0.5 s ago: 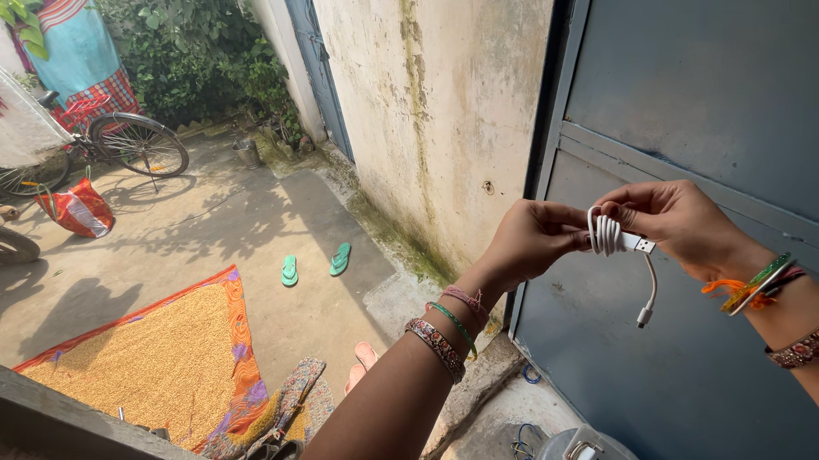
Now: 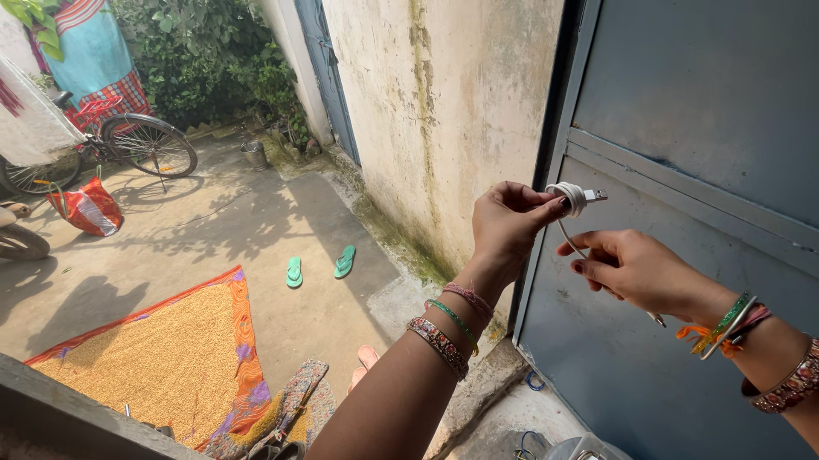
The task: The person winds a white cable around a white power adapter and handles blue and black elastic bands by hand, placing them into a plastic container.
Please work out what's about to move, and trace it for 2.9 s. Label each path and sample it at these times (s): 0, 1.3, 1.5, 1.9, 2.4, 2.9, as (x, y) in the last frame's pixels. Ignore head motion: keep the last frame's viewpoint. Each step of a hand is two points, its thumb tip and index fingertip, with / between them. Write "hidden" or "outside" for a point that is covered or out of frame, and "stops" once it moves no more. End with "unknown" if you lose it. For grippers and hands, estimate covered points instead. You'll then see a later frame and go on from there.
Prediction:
coiled white USB cable: (569, 199) (593, 225) (590, 225) (593, 226) (592, 229) (604, 220)
left hand: (560, 198)/(542, 196) (579, 218)/(565, 195) (576, 216)/(568, 205) (580, 220)/(583, 210) (571, 231)/(578, 218) (586, 214)/(584, 206)
right hand: (570, 264)/(559, 260) (611, 229)/(594, 221) (607, 230)/(589, 224) (610, 208)/(599, 210) (625, 193)/(617, 191) (615, 231)/(599, 233)

